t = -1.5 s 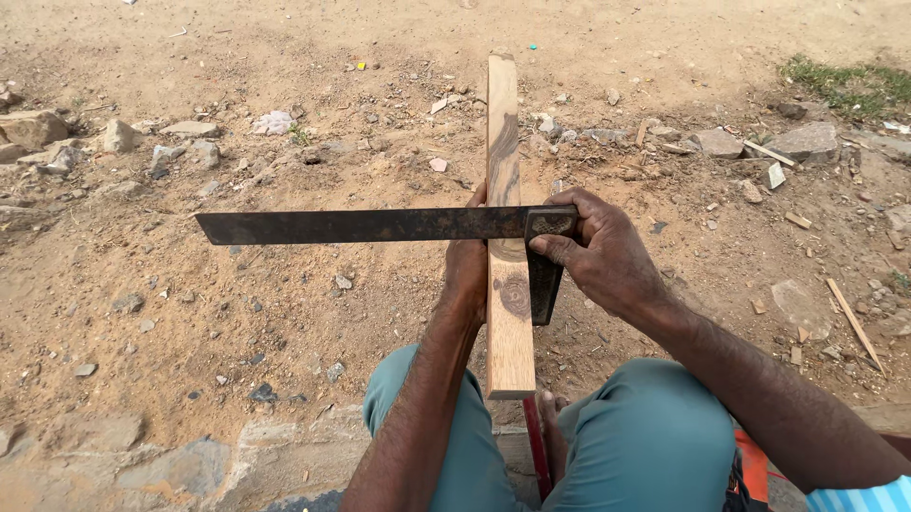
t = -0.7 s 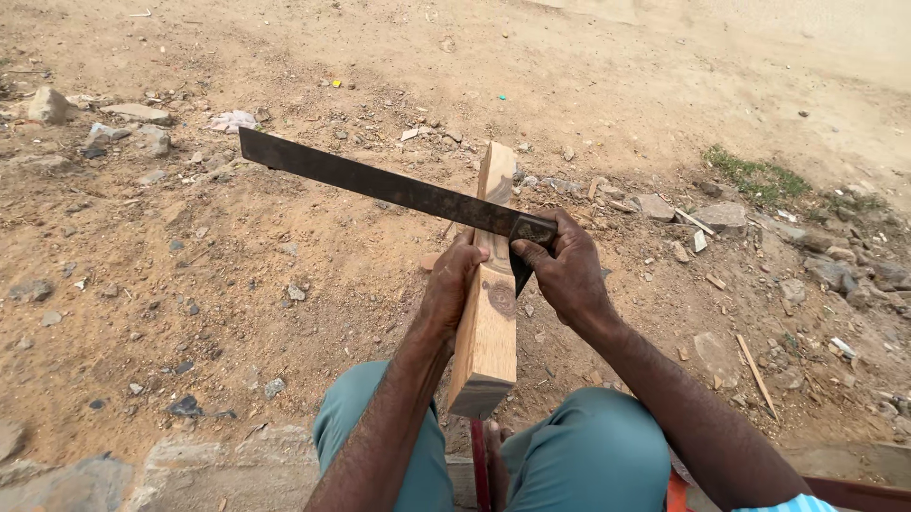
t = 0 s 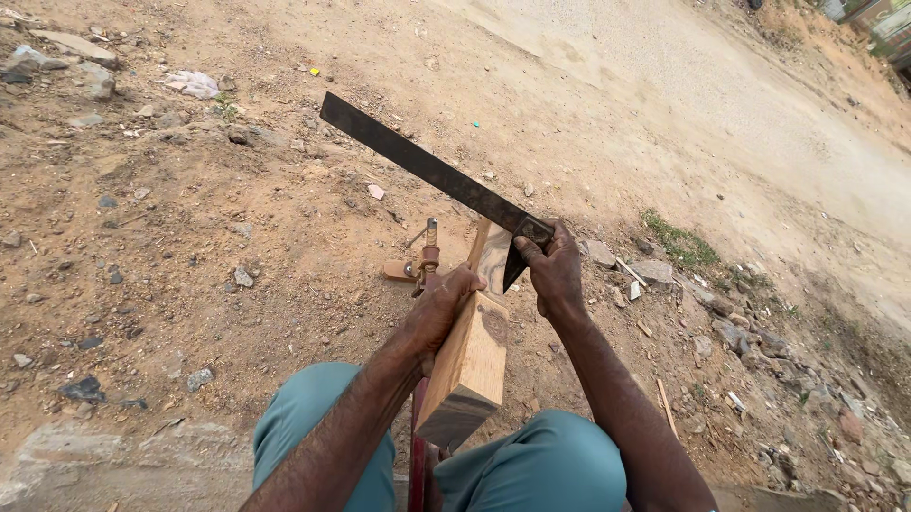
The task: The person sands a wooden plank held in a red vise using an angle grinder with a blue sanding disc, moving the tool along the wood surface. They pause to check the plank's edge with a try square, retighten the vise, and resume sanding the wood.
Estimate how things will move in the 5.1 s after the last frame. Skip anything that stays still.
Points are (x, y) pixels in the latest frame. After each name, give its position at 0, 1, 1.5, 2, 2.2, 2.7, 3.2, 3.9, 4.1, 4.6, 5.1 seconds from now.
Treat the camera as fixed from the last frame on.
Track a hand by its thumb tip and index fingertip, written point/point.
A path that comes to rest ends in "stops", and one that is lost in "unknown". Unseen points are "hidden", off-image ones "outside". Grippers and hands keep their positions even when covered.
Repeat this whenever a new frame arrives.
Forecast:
wooden plank: (480, 299) (497, 326) (511, 326) (520, 331) (513, 323) (442, 285) (397, 333) (389, 308) (377, 309) (369, 317) (406, 320)
metal try square: (453, 181) (496, 179) (516, 175) (531, 180) (543, 178) (514, 398) (510, 421) stops
vise screw with steel T-handle: (431, 230) (431, 230) (431, 230) (431, 230) (431, 230) (431, 230) (431, 230) (431, 230) (422, 236) (432, 230) (412, 250)
left hand: (479, 281)/(485, 289) (471, 344)/(462, 304) (467, 363)/(467, 310) (459, 376)/(468, 319) (446, 360)/(458, 309) (411, 285)/(449, 263) (394, 335)/(415, 315) (410, 310)/(386, 305) (437, 223)/(407, 217) (439, 216)/(436, 229) (434, 243)/(406, 248)
right hand: (515, 235)/(524, 223) (545, 238)/(556, 226) (560, 237)/(569, 228) (567, 240)/(594, 234) (581, 239)/(604, 235) (520, 430)/(526, 439) (464, 338)/(471, 311) (442, 340)/(451, 321) (448, 340)/(450, 319) (451, 349)/(450, 326) (468, 355)/(470, 318)

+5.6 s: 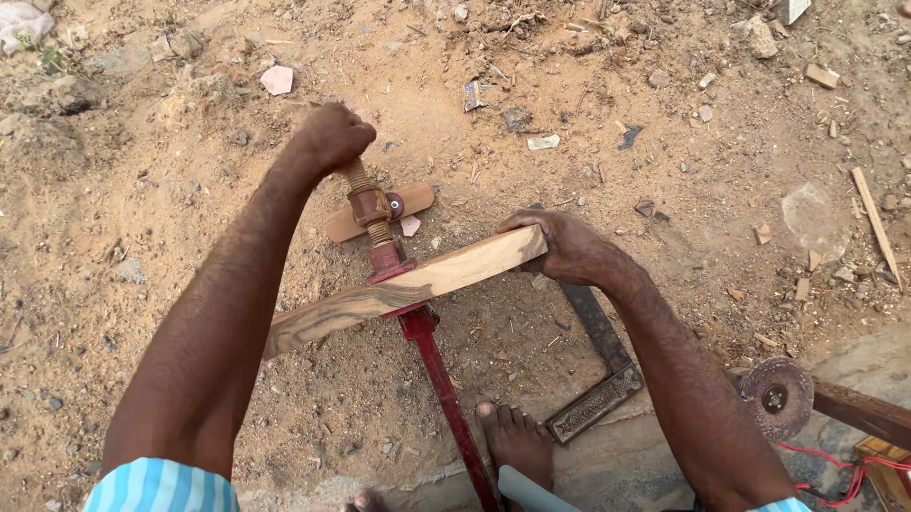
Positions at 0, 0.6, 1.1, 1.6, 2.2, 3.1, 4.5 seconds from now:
wooden plank: (387, 296) (367, 299) (341, 325) (354, 305) stops
orange angle grinder with blue disc: (774, 421) (774, 421) (774, 421) hidden hidden (740, 450) (740, 427)
vise screw with steel T-handle: (346, 156) (344, 135) (362, 156) (361, 139) (388, 128) (347, 152) (347, 152)
left hand: (379, 128)/(372, 149) (376, 169)/(362, 147) (415, 147)/(388, 162) (411, 145)/(399, 145) (417, 141)/(395, 147) (360, 104)/(359, 76) (775, 498)/(761, 415)
right hand: (509, 274)/(490, 230) (509, 282)/(494, 205) (492, 295)/(459, 261) (446, 198)/(454, 173) (402, 149)/(407, 131) (704, 434)/(748, 425) outside/(801, 442)

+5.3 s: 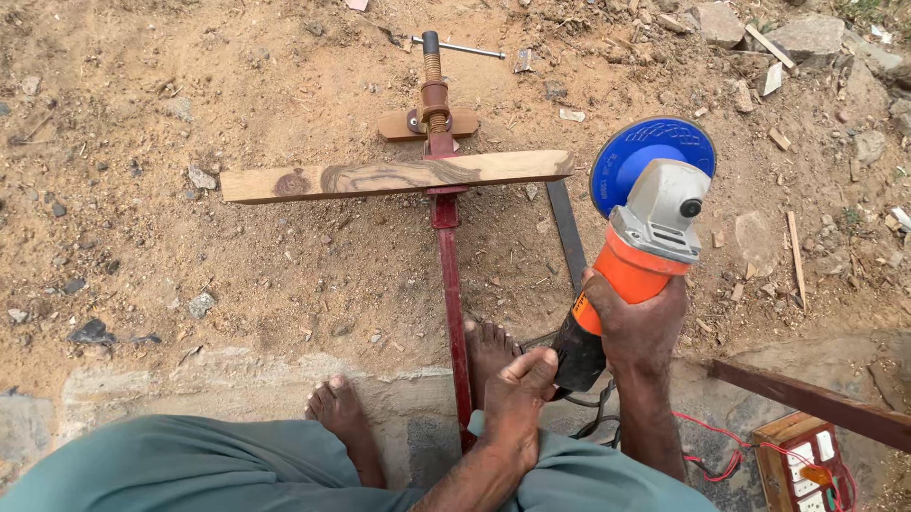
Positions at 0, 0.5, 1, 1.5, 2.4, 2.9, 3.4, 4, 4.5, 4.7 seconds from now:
orange angle grinder with blue disc: (633, 263) (537, 245) (551, 262) (515, 262) (582, 262) (503, 266) (560, 260) (581, 254) (536, 264) (572, 257)
left hand: (560, 360)/(557, 352) (604, 349)/(512, 275) (617, 356)/(537, 291) (594, 365)/(510, 295) (635, 362)/(561, 295) (579, 374)/(492, 319) (615, 360)/(531, 296) (630, 356)/(554, 284) (592, 377)/(525, 304) (630, 351)/(554, 289)
right hand: (590, 276)/(630, 247) (510, 278)/(533, 239) (522, 289)/(552, 256) (500, 288)/(528, 247) (553, 283)/(568, 265) (498, 289)/(516, 251) (544, 280)/(556, 249) (560, 275)/(565, 253) (530, 290)/(541, 260) (558, 283)/(558, 262)

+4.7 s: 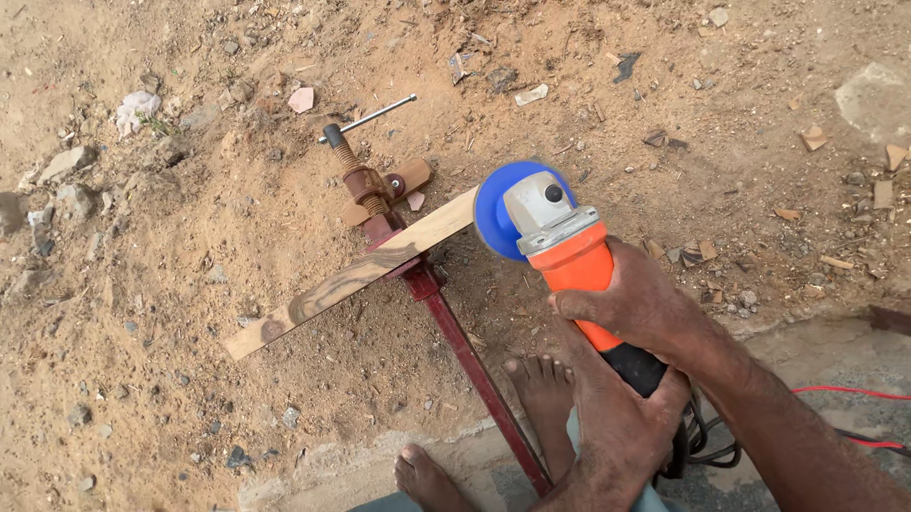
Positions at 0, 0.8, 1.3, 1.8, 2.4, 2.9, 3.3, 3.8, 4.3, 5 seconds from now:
orange angle grinder with blue disc: (572, 265) (561, 262) (573, 244) (620, 211) (490, 270) (550, 249) (579, 236) (608, 226) (553, 259) (610, 220)
left hand: (680, 365)/(568, 306) (672, 365)/(545, 312) (684, 346)/(561, 295) (723, 319)/(603, 260) (609, 364)/(496, 315) (662, 353)/(538, 297) (686, 347)/(581, 300) (710, 330)/(593, 274) (667, 352)/(543, 310) (706, 326)/(590, 265)
right hand: (558, 307)/(567, 269) (548, 309)/(557, 267) (554, 290)/(565, 254) (612, 247)/(610, 218) (474, 319)/(494, 257) (527, 293)/(542, 246) (565, 279)/(572, 245) (599, 262)/(600, 232) (548, 301)/(552, 249) (596, 258)/(595, 235)

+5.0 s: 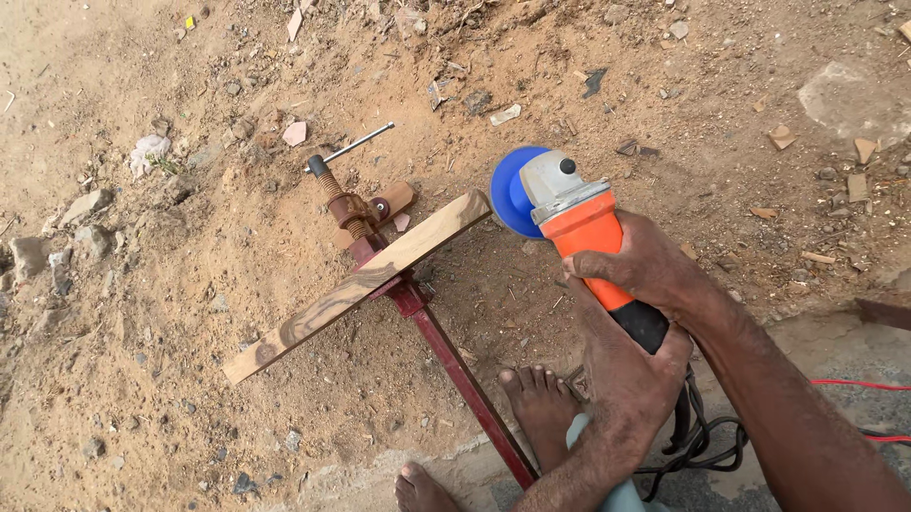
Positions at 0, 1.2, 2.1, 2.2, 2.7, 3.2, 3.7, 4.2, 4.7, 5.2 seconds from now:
orange angle grinder with blue disc: (581, 229) (574, 220) (360, 313) (362, 311) (359, 313) (358, 318) (359, 321) (352, 328) (380, 318) (358, 338)
left hand: (682, 327)/(566, 274) (670, 346)/(552, 276) (447, 382)/(367, 350) (449, 386)/(372, 345) (457, 390)/(369, 350) (453, 395)/(369, 358) (453, 400)/(376, 361) (451, 402)/(361, 372) (466, 415)/(388, 361) (451, 418)/(373, 378)
right hand: (569, 266)/(571, 244) (552, 263)/(564, 231) (356, 356)/(372, 315) (358, 355)/(376, 312) (357, 360)/(373, 320) (351, 366)/(371, 319) (349, 369)/(372, 323) (348, 377)/(378, 322) (372, 366)/(398, 317) (355, 386)/(381, 328)

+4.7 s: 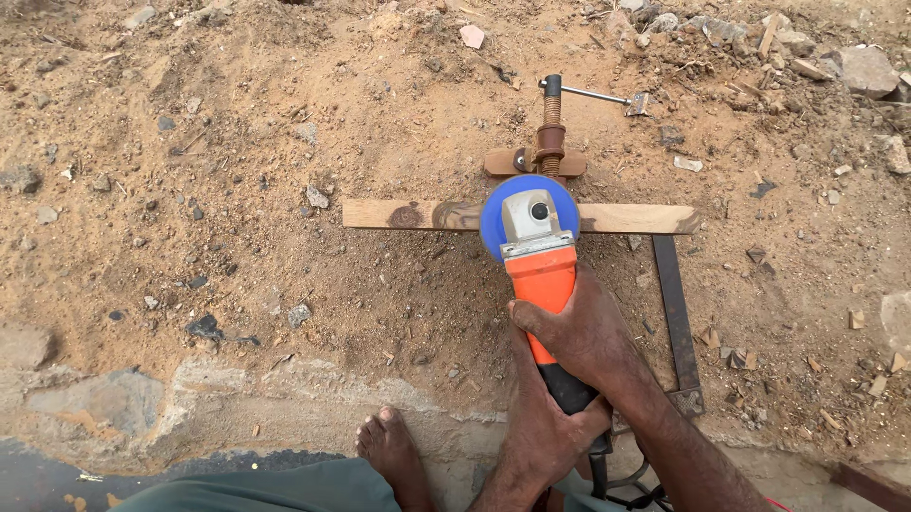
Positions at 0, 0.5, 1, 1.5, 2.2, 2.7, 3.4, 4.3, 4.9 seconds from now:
orange angle grinder with blue disc: (542, 272) (500, 276) (535, 276) (498, 272) (550, 276) (506, 269) (560, 272) (536, 267) (603, 279)
left hand: (608, 401)/(509, 312) (571, 396)/(480, 319) (599, 404)/(520, 322) (572, 393)/(476, 321) (621, 410)/(527, 324) (583, 393)/(477, 318) (634, 408)/(534, 322) (608, 401)/(518, 322) (667, 426)/(571, 321)
right hand: (513, 309)/(541, 281) (479, 316)/(511, 279) (506, 318)/(538, 282) (474, 312)/(507, 275) (525, 317)/(562, 285) (485, 308)/(515, 273) (534, 314)/(568, 284) (512, 311)/(552, 276) (564, 318)/(602, 293)

